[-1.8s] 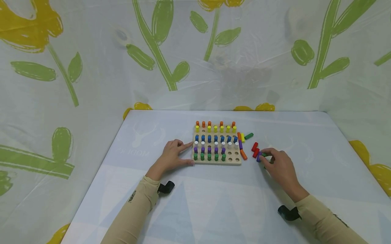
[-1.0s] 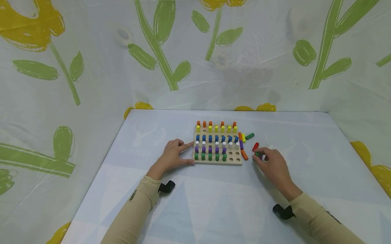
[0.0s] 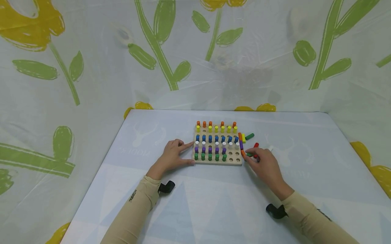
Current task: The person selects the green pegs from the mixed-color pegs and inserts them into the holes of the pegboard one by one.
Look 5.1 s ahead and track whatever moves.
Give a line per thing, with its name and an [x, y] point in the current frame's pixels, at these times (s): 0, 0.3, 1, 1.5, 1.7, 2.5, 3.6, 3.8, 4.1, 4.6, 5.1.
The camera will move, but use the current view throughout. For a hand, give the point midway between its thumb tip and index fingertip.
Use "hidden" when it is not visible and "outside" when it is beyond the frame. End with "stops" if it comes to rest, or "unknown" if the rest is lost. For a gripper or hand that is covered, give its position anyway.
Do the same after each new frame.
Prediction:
green peg: [249, 155] [247, 155] [240, 155] [235, 156] [235, 157] [232, 157] stops
right hand: [245, 156] [242, 156] [236, 157] [232, 158] [232, 158] [232, 159] [240, 160] [242, 160] [243, 160] [248, 161] [254, 163]

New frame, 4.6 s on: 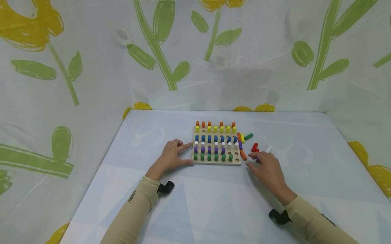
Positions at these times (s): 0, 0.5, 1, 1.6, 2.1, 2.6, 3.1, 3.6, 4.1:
right hand: [247, 161] [253, 163] [257, 164] [263, 165] [267, 167] [268, 167] [265, 166] stops

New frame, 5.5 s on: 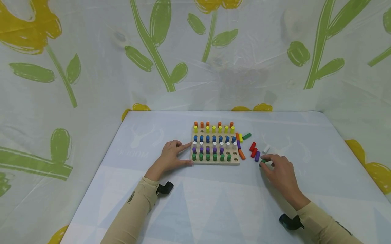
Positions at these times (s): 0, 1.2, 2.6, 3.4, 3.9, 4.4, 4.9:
green peg: [265, 160] [257, 159] [245, 156] [237, 156] stops
right hand: [261, 163] [253, 161] [242, 158] [237, 157] [236, 157] [240, 153] [242, 151]

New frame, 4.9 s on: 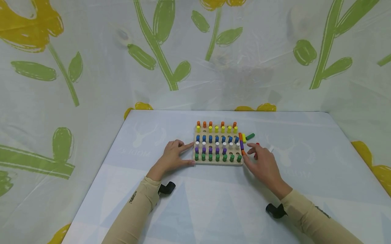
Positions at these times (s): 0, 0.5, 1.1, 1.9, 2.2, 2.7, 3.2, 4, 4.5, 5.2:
right hand: [245, 152] [246, 148] [248, 145] [250, 142] [249, 139] [250, 138] [249, 137] [248, 137] [249, 138] [253, 138]

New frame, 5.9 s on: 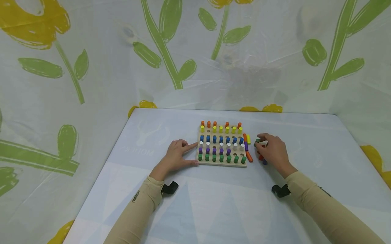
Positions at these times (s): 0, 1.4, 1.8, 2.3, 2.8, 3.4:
green peg: [258, 141] [256, 144] [255, 145] [254, 146] [251, 147] [249, 147]
right hand: [257, 141] [255, 144] [255, 145] [251, 148] [249, 148] [246, 150]

